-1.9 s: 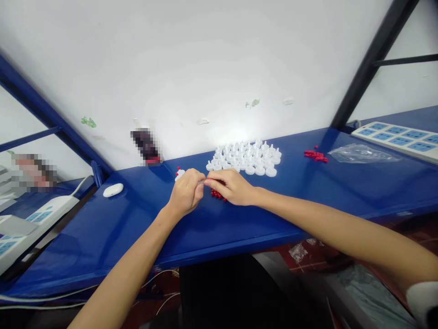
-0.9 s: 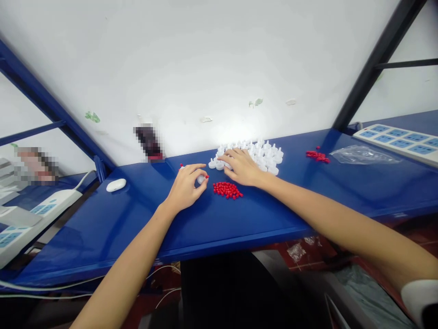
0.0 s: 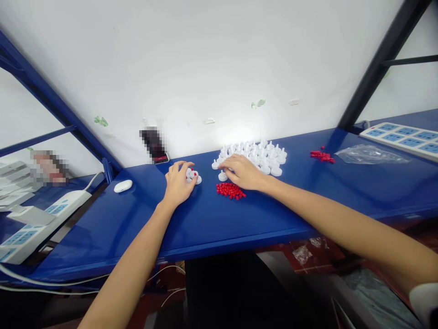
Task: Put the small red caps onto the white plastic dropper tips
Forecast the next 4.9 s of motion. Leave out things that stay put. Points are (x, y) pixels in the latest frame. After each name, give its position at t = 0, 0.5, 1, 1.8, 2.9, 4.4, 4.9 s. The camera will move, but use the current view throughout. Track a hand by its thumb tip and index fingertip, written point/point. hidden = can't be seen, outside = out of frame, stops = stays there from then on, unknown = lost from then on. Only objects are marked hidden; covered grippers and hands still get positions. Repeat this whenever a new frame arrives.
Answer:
white plastic dropper tip: (222, 176) (222, 178) (209, 178) (207, 181) (206, 183) (203, 177) (206, 181)
left hand: (196, 175)/(195, 166) (186, 165)/(192, 171) (208, 178)/(210, 166) (209, 178)/(207, 187) (209, 179)/(206, 188) (212, 179)/(210, 176) (205, 176)/(206, 181)
right hand: (227, 170)/(218, 171) (225, 172)/(218, 174) (218, 175)/(214, 176) (217, 182)/(219, 186) (215, 184)/(219, 186) (213, 170)/(212, 176) (211, 183)/(212, 184)

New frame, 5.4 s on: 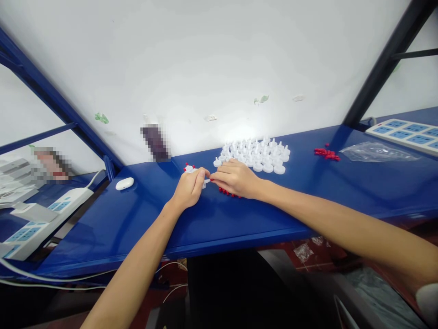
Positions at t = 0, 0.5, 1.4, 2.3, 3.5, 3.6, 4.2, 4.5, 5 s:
white plastic dropper tip: (206, 182) (204, 185) (205, 177) (186, 177) hidden hidden hidden hidden hidden
small red cap: (212, 181) (209, 185) (213, 181) (191, 176) hidden hidden hidden hidden hidden
white plastic dropper tip: hidden hidden hidden (225, 173) (216, 176) (212, 178) (204, 175) stops
left hand: (204, 172)/(210, 179) (202, 177)/(203, 189) (214, 181)/(211, 176) (195, 177)/(195, 173) (215, 182)/(214, 164) (216, 181)/(215, 168) (209, 176)/(207, 180) stops
right hand: (213, 180)/(214, 180) (209, 187)/(212, 189) (228, 164)/(229, 164) (227, 170)/(222, 170) (224, 174)/(220, 175) (221, 175)/(218, 176) (219, 181)/(220, 184) stops

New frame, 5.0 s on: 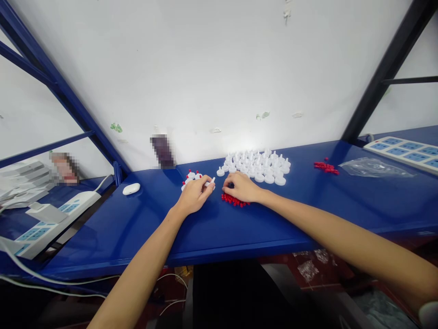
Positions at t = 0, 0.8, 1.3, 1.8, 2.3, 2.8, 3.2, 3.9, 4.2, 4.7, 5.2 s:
white plastic dropper tip: (209, 184) (210, 184) (212, 184) (211, 183) (213, 187) (210, 188) (213, 187) (217, 188) (213, 189) (206, 185) (211, 187)
small red cap: hidden hidden (221, 179) (219, 177) (217, 185) (216, 186) (218, 185) (222, 186) (219, 187) (213, 184) hidden
white plastic dropper tip: hidden hidden hidden hidden hidden (248, 175) (248, 175) (246, 176) (245, 176) (240, 176) (232, 175)
left hand: (214, 184)/(212, 188) (214, 184)/(213, 189) (217, 187)/(215, 186) (214, 184)/(215, 186) (211, 185)/(213, 192) (207, 181)/(210, 194) (210, 184)/(212, 192) (222, 191)/(221, 184) (220, 188)/(217, 188) (213, 185)/(209, 185) (215, 186)/(215, 181)
right hand: (224, 188)/(224, 192) (223, 190)/(225, 193) (222, 178)/(220, 181) (223, 178)/(219, 179) (220, 186)/(216, 185) (218, 188)/(219, 194) (218, 186)/(226, 193) (239, 170)/(239, 173) (243, 169)/(246, 168) (241, 169)/(241, 174) (234, 168)/(233, 170)

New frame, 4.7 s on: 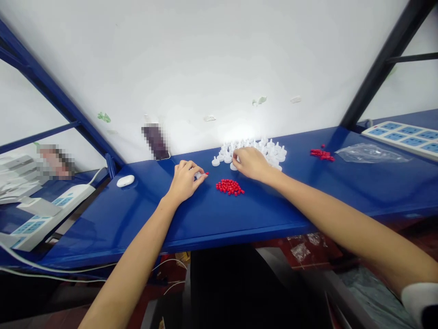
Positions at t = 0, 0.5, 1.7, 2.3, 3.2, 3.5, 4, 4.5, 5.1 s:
white plastic dropper tip: (234, 165) (226, 165) (207, 174) (203, 171) (205, 173) (204, 174) (206, 177) (207, 179) (204, 180)
small red cap: hidden hidden hidden hidden (214, 166) (213, 170) (214, 174) (215, 174) (212, 177)
left hand: (207, 175)/(203, 175) (209, 176)/(208, 171) (211, 180)/(210, 173) (209, 175)/(204, 172) (210, 177)/(208, 172) (209, 178)/(208, 174) (210, 180)/(208, 176) (212, 181)/(209, 175) (204, 170)/(201, 185)
right hand: (235, 158)/(235, 163) (227, 157)/(226, 159) (216, 182)/(217, 180) (219, 188)/(217, 190) (216, 167)/(214, 167) (214, 170)/(212, 170) (215, 175)/(212, 174) (215, 173)/(218, 180) (213, 180)/(210, 179)

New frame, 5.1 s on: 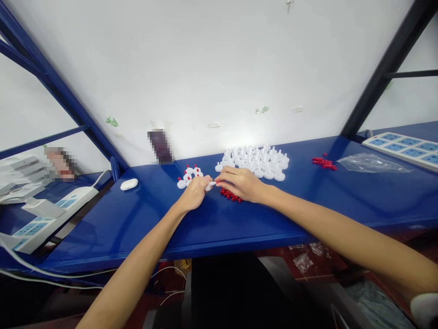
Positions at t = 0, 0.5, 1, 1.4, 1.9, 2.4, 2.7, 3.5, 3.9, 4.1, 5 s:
white plastic dropper tip: (210, 186) (216, 184) (210, 187) (215, 187) (217, 190) (218, 187) (212, 192) (212, 191) (202, 187) (197, 184) (195, 184)
white plastic dropper tip: (219, 167) (219, 167) (219, 167) (219, 167) (219, 167) (219, 167) (219, 167) (218, 169) (218, 170) (217, 171) (228, 178)
left hand: (210, 175)/(206, 191) (217, 176)/(213, 190) (212, 175)/(208, 190) (217, 177)/(212, 192) (218, 180)/(218, 183) (223, 193)/(223, 185) (214, 192)/(214, 198) (215, 191)/(218, 177) (207, 187)/(206, 184) (200, 184)/(200, 175) (178, 177)/(178, 180)
right hand: (218, 185)/(215, 184) (220, 177)/(225, 185) (218, 187)/(220, 188) (218, 188)/(225, 191) (216, 182)/(230, 194) (220, 179)/(231, 189) (219, 189)/(226, 196) (221, 174)/(215, 168) (221, 171)/(215, 168) (221, 174)/(215, 171) (230, 173)/(225, 176)

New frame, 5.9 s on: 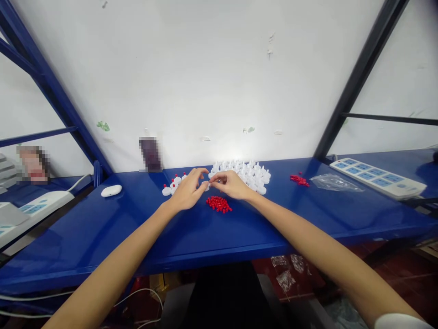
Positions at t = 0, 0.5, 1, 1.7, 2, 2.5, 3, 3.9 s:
small red cap: hidden hidden hidden (210, 184) (210, 186) (208, 189) (204, 191) (206, 186)
left hand: (208, 183)/(208, 176) (205, 181)/(203, 194) (200, 186)/(202, 195) (207, 192)/(207, 192) (207, 191)/(208, 189) (203, 189)/(201, 197) (201, 191)/(199, 198) (205, 192)/(207, 189)
right hand: (211, 186)/(210, 187) (213, 194)/(207, 193) (209, 200)/(208, 201) (212, 186)/(210, 186) (211, 187)/(209, 186) (209, 192)/(206, 194) (204, 192)/(212, 199) (233, 174)/(227, 173)

